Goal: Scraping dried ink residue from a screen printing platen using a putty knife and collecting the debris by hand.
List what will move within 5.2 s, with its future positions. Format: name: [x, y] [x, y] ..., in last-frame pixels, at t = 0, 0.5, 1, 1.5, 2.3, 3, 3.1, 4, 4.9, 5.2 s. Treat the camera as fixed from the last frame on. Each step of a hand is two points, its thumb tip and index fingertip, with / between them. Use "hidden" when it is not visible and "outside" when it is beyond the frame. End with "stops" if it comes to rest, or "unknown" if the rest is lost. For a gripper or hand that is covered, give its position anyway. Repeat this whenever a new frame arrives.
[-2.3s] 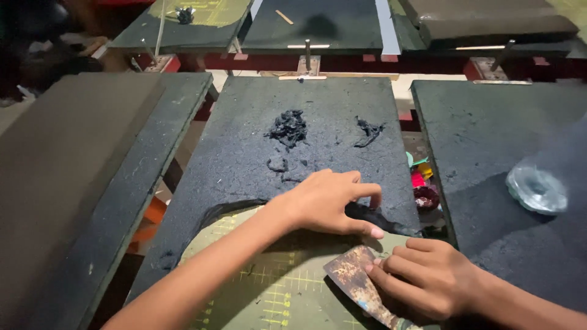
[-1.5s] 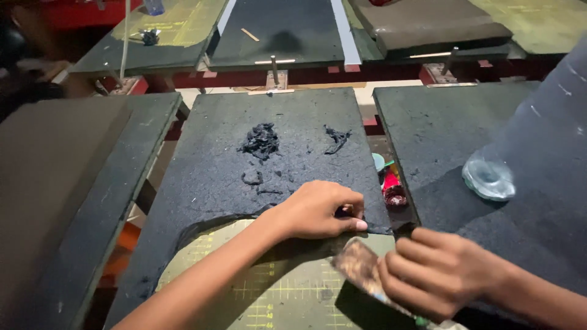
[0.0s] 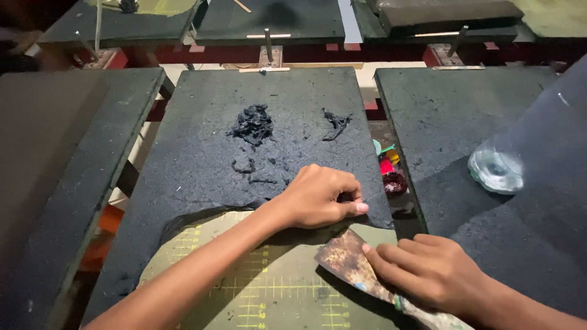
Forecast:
rusty putty knife: [376, 286] [382, 278] [374, 277] [376, 275] [375, 280] [411, 284] [412, 286] [433, 287] [424, 280] [429, 280]
peeling layer of black dried ink: [349, 209] [346, 210] [347, 208] [346, 208] [348, 208] [350, 206] [350, 206] [369, 221] [369, 213] [369, 213]
left hand: [364, 208]/[350, 205] [363, 207]/[351, 204] [363, 208]/[351, 205] [364, 208]/[352, 205] [364, 207]/[350, 204] [364, 205]/[348, 202] [364, 204]/[348, 201] [398, 218]/[384, 200] [383, 217]/[364, 215] [383, 216]/[363, 212]
right hand: [380, 270]/[370, 254] [388, 269]/[375, 252] [387, 264]/[368, 247] [388, 269]/[375, 253] [390, 261]/[366, 243] [442, 281]/[431, 273] [446, 283]/[434, 276] [469, 285]/[457, 280] [471, 270]/[456, 277] [464, 286]/[441, 263]

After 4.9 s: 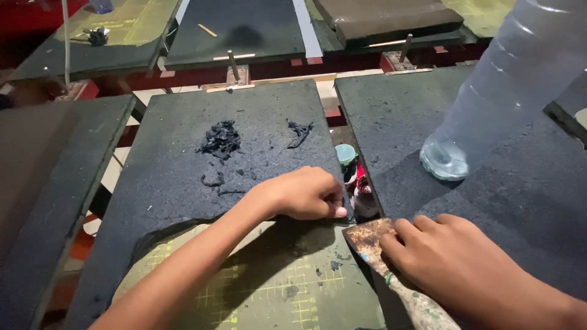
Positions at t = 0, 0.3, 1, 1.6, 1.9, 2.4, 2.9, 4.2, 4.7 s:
rusty putty knife: [385, 268] [391, 268] [390, 267] [376, 248] [334, 284] [285, 296] [268, 271] [270, 269] [283, 276]
peeling layer of black dried ink: [330, 211] [331, 211] [331, 209] [275, 214] [245, 217] [244, 216] [232, 214] [238, 210] [240, 210]
left hand: [342, 214]/[325, 214] [342, 213]/[326, 211] [344, 211]/[329, 208] [274, 204]/[269, 169] [251, 232]/[239, 209] [232, 205]/[233, 209] [237, 203]/[236, 175] [238, 202]/[238, 210] [241, 200]/[234, 205]
right hand: [425, 253]/[411, 261] [422, 269]/[400, 250] [418, 278]/[395, 248] [403, 227]/[381, 226] [353, 285]/[318, 261] [288, 281]/[268, 268] [255, 252]/[244, 243] [261, 247]/[252, 237] [285, 258]/[267, 245]

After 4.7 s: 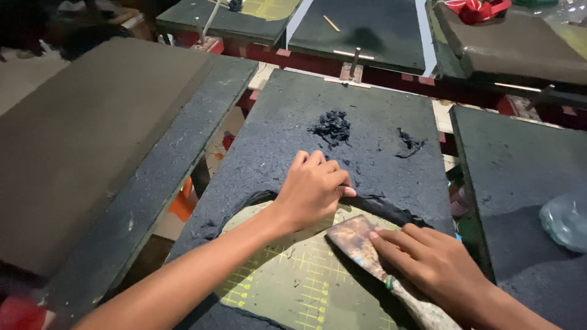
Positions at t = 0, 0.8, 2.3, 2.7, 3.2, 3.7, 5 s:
rusty putty knife: [381, 273] [373, 273] [330, 248] [299, 246] [371, 243] [437, 227] [412, 297]
peeling layer of black dried ink: [349, 197] [314, 196] [286, 182] [284, 184] [282, 183] [304, 189] [405, 219]
left hand: [353, 189]/[343, 191] [316, 207]/[306, 179] [290, 175]/[288, 167] [288, 175]/[283, 169] [286, 171]/[281, 169] [275, 149]/[274, 163] [420, 220]/[407, 210]
right hand: [386, 257]/[372, 238] [362, 251]/[343, 239] [311, 234]/[310, 228] [279, 223]/[281, 223] [365, 230]/[349, 216] [428, 223]/[409, 195] [418, 283]/[401, 257]

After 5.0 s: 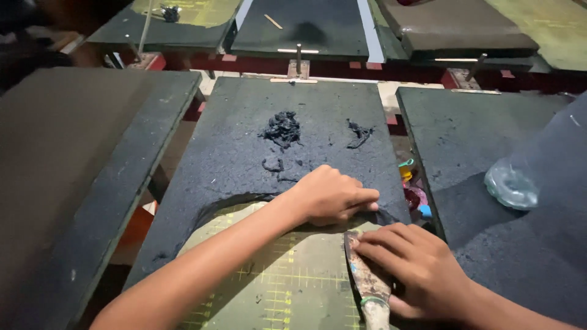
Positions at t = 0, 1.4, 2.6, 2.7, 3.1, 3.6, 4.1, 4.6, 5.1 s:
rusty putty knife: [370, 289] [397, 263] [405, 255] [409, 242] [401, 259] [398, 257] stops
peeling layer of black dried ink: [362, 209] [361, 211] [352, 217] [356, 220] [351, 218] stops
left hand: [374, 208]/[363, 199] [379, 208]/[356, 203] [371, 236]/[377, 195] [373, 253]/[381, 200] [373, 217]/[363, 215] [373, 215]/[361, 216] [370, 214]/[360, 215] [372, 214]/[362, 213] [374, 217]/[368, 212]
right hand: [374, 273]/[355, 250] [392, 240]/[377, 226] [391, 241]/[376, 228] [396, 245]/[379, 225] [392, 236]/[378, 226] stops

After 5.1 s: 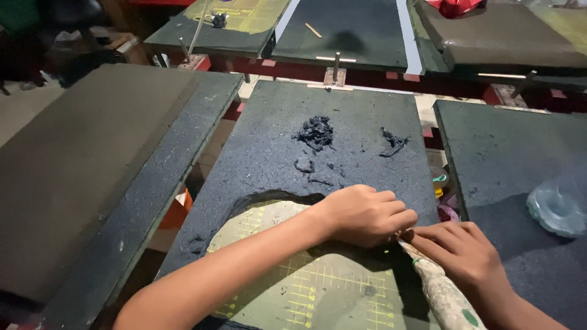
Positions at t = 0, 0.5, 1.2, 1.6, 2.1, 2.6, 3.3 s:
rusty putty knife: [427, 270] [426, 269] [455, 180] [459, 232] [531, 290] [367, 293] [364, 274]
peeling layer of black dried ink: [383, 223] [383, 223] [351, 205] [343, 202] [347, 205] [340, 204] [338, 200]
left hand: [406, 226]/[399, 221] [404, 234]/[394, 214] [334, 212]/[328, 197] [339, 196]/[317, 197] [339, 195]/[321, 186] [343, 201]/[327, 199] [340, 196]/[329, 195]
right hand: [419, 248]/[408, 240] [422, 246]/[406, 235] [425, 216]/[450, 235] [427, 241]/[418, 234] [490, 260]/[457, 237] [358, 275]/[332, 263] [342, 282]/[325, 245]

